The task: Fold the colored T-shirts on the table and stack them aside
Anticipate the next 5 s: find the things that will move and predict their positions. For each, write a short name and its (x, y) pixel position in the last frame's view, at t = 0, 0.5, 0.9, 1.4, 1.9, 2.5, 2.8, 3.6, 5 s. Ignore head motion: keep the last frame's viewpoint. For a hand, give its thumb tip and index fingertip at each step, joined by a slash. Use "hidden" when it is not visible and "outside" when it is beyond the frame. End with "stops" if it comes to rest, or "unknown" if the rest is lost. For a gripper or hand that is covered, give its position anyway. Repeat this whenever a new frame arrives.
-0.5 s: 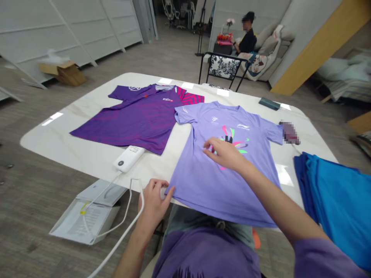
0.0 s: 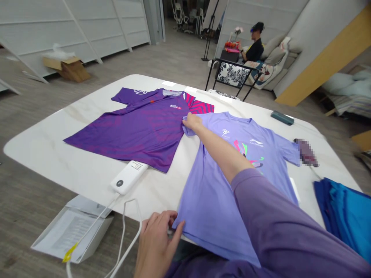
lavender T-shirt with colorful print: (241, 170) (243, 179) (259, 187) (252, 182) (235, 181) (239, 186) (245, 187) (237, 186) (236, 184)
left hand: (183, 224)/(179, 219) (213, 242)/(218, 239) (256, 264)/(270, 256) (237, 229)/(247, 204) (231, 240)/(237, 203) outside/(310, 271) outside (219, 240)/(218, 231) (225, 238)/(235, 216)
right hand: (182, 120)/(188, 118) (226, 101)/(222, 101) (266, 128)/(266, 130) (229, 115)/(231, 118) (232, 113)/(235, 113) (286, 150)/(290, 149) (297, 148)/(298, 144) (239, 121)/(244, 122) (233, 139)/(233, 132)

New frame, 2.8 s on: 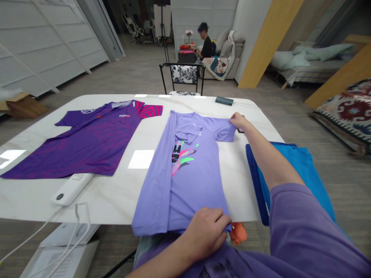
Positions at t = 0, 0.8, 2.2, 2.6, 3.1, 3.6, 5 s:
lavender T-shirt with colorful print: (185, 166) (170, 166) (173, 165) (173, 165) (173, 165) (171, 180) (180, 164)
left hand: (225, 232)/(228, 226) (148, 212)/(149, 206) (165, 211)/(168, 191) (165, 228)/(160, 196) (137, 224)/(153, 210) (146, 240)/(157, 231) (166, 139)/(160, 134)
right hand: (230, 122)/(231, 119) (178, 113)/(183, 113) (174, 130)/(178, 124) (171, 129)/(177, 125) (193, 229)/(175, 218) (198, 232)/(182, 230) (192, 140)/(201, 135)

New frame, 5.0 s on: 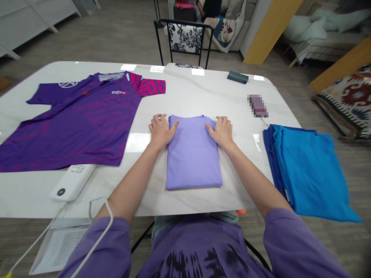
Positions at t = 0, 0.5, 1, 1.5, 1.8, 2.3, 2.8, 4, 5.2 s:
lavender T-shirt with colorful print: (193, 151) (192, 140) (336, 95) (296, 167) (307, 158) stops
dark purple T-shirt with pink-striped sleeve: (78, 122) (78, 122) (78, 122) (78, 122) (78, 122) (78, 122) (78, 122) (184, 138) (184, 143)
left hand: (177, 122)/(168, 116) (187, 109)/(175, 104) unknown
right hand: (207, 124)/(215, 118) (216, 116)/(219, 114) unknown

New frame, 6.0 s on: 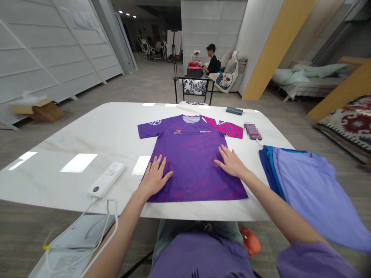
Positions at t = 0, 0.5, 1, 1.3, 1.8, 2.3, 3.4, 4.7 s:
dark purple T-shirt with pink-striped sleeve: (192, 157) (192, 157) (186, 157) (190, 154) (198, 159) (208, 162) (198, 161) (194, 160)
left hand: (171, 171)/(166, 157) (144, 193)/(134, 188) (143, 193)/(139, 197) (144, 193)/(142, 197) (173, 190)/(175, 187) (198, 191)/(201, 182) (182, 199)/(185, 176) (210, 205)/(218, 199)
right hand: (215, 160)/(219, 147) (200, 174)/(203, 159) unknown

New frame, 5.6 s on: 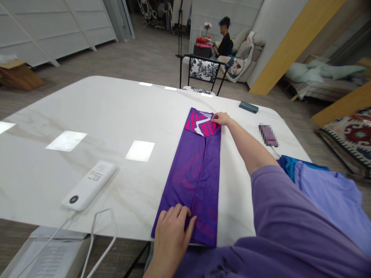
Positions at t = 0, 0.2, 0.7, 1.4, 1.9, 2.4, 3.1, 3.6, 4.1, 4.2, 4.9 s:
dark purple T-shirt with pink-striped sleeve: (194, 170) (194, 171) (193, 173) (197, 169) (198, 172) (203, 178) (206, 185) outside (224, 252) (228, 276) outside
left hand: (192, 216)/(191, 219) (195, 224)/(192, 227) (195, 125)/(197, 122) (203, 147)/(198, 142) (213, 144)/(207, 145) (208, 183)/(209, 170) (169, 247)/(188, 246) outside outside outside outside

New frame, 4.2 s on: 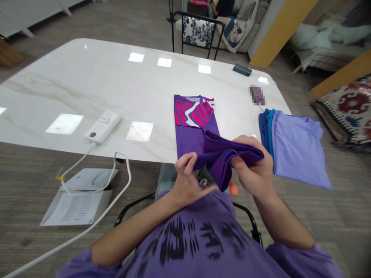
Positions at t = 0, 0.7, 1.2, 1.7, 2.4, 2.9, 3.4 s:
dark purple T-shirt with pink-striped sleeve: (203, 141) (207, 153) (204, 102) (197, 117) (195, 123) (209, 104) (355, 141)
left hand: (219, 188)/(196, 158) (183, 179)/(177, 176) (190, 74)/(184, 77) (195, 110)/(193, 100) (185, 100)/(176, 101) (200, 84)/(192, 75) (335, 90)/(337, 77)
right hand: (230, 154)/(228, 149) (256, 201)/(245, 184) (222, 84)/(222, 86) (201, 111)/(203, 98) (207, 105)/(215, 107) unknown

